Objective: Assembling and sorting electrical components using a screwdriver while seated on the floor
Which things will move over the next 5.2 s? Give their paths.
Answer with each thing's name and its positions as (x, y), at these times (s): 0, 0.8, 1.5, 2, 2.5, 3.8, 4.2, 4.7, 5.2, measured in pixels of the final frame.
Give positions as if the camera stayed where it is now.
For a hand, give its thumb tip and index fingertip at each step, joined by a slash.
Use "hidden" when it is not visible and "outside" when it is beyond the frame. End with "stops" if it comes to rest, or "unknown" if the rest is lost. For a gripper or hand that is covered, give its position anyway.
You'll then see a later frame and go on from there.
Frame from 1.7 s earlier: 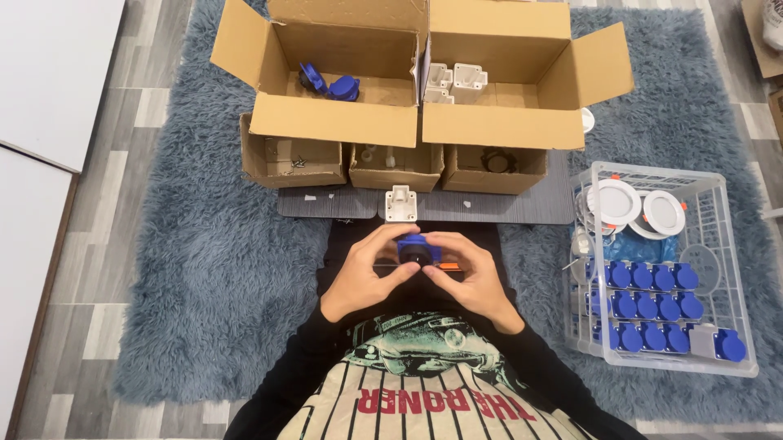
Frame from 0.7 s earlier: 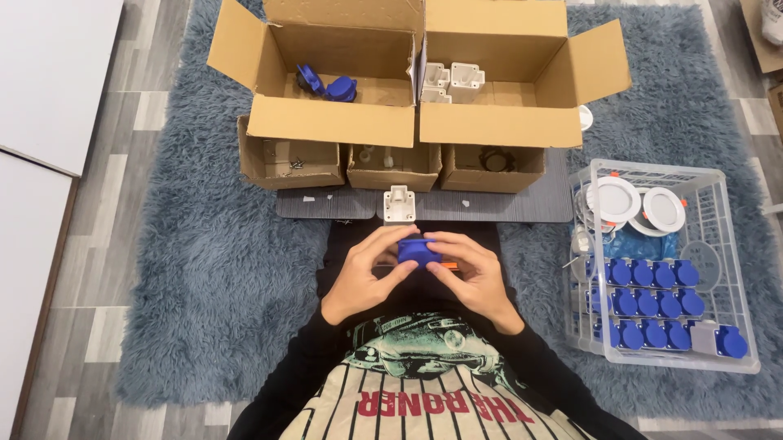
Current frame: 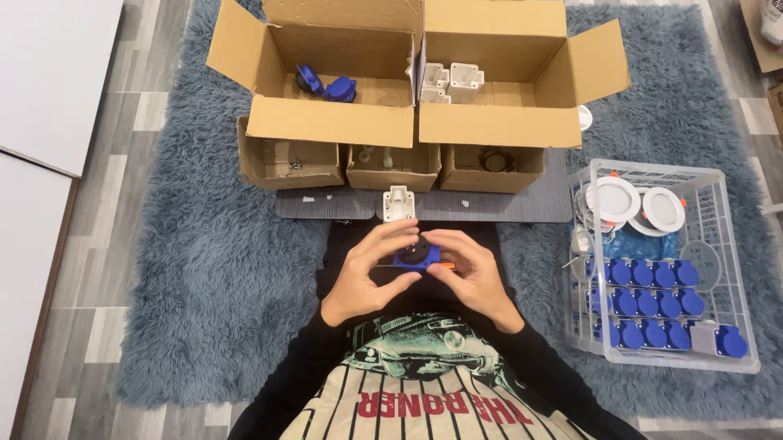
blue and black socket with cap: (416, 254) (399, 268) (370, 160) (355, 83) (380, 102) stops
white plastic socket housing: (398, 204) (398, 204) (398, 204) (398, 204) (398, 204) (416, 221) (424, 220) stops
left hand: (419, 273)/(421, 242) (401, 261)/(409, 242) (384, 177)/(375, 134) (352, 103)/(336, 61) (390, 205)/(384, 180) (428, 239)/(410, 199) (432, 239)/(417, 202) stops
right hand: (428, 265)/(426, 236) (429, 272)/(427, 233) (442, 254)/(482, 282) (445, 256)/(482, 280) (460, 230)/(475, 227) (454, 218)/(450, 212) (446, 215)/(441, 211) (441, 222)/(435, 222) (444, 222)/(438, 221)

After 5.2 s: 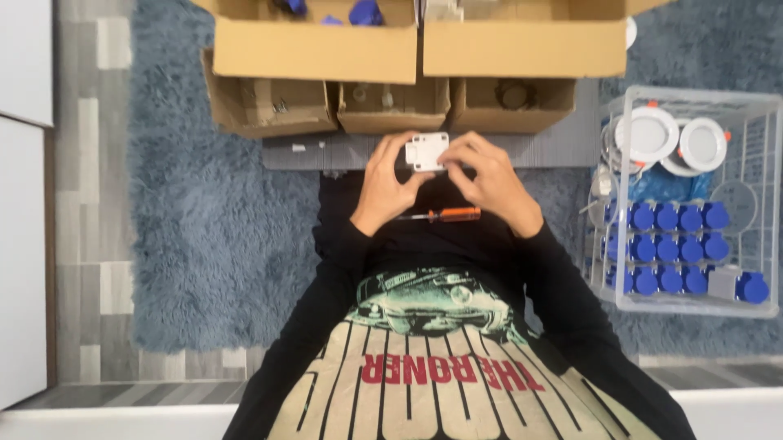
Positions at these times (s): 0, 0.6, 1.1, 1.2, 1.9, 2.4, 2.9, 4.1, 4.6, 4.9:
right hand: (450, 163)/(442, 162) (444, 158)/(436, 159) (445, 156)/(438, 156) (446, 156)/(438, 157) (447, 153)/(442, 152) (447, 153)/(441, 151) (447, 151)/(439, 149) (436, 143)/(429, 141) stops

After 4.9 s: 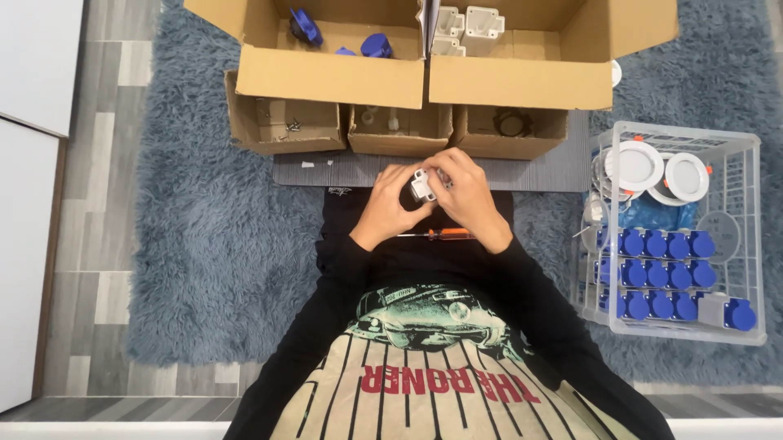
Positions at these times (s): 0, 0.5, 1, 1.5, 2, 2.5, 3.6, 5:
white plastic socket housing: (425, 186) (423, 184) (424, 185) (424, 184) (423, 184) (423, 183) (423, 195) (439, 209)
right hand: (431, 169)/(425, 168) (431, 170)/(423, 169) (433, 168)/(424, 167) (433, 169)/(426, 167) (432, 167)/(425, 167) (432, 166)/(424, 165) (459, 175)/(454, 171) (443, 221)/(447, 180)

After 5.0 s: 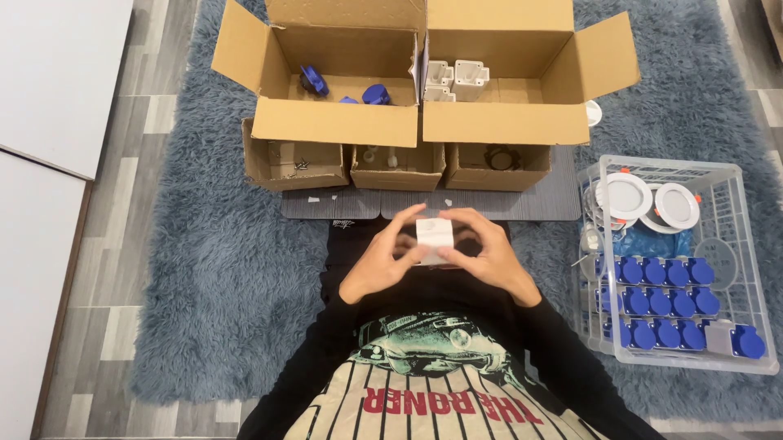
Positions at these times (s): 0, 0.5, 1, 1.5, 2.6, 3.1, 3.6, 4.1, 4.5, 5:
left hand: (428, 251)/(425, 207) (436, 265)/(430, 213) (420, 245)/(422, 209) (432, 262)/(425, 214) (434, 263)/(428, 217) (424, 250)/(418, 207) (435, 262)/(428, 209) (432, 261)/(425, 211) (428, 256)/(420, 205) (414, 246)/(425, 218)
right hand: (438, 250)/(441, 213) (450, 243)/(444, 204) (434, 262)/(433, 223) (443, 250)/(440, 212) (440, 245)/(435, 204) (434, 260)/(433, 216) (440, 245)/(439, 209) (447, 241)/(440, 205) (437, 253)/(438, 210) (432, 267)/(430, 228)

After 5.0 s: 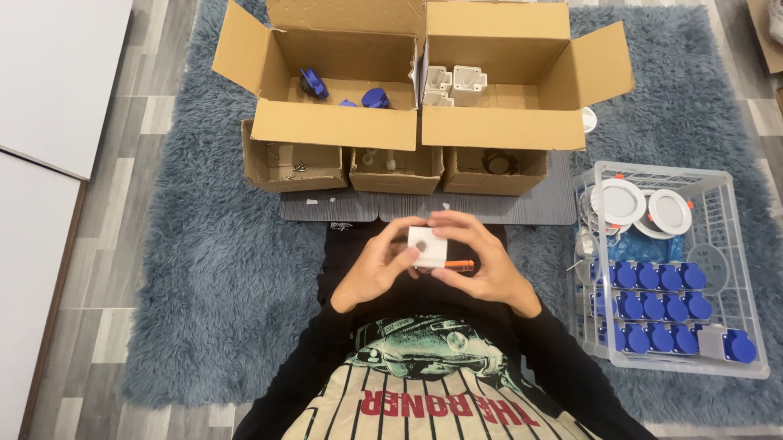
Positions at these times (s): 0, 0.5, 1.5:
white plastic socket housing: (427, 247) (427, 240) (453, 246)
left hand: (415, 250)/(426, 222) (431, 272)/(421, 211) (443, 281)/(434, 236)
right hand: (433, 271)/(432, 232) (436, 257)/(434, 212) (488, 230)/(484, 227)

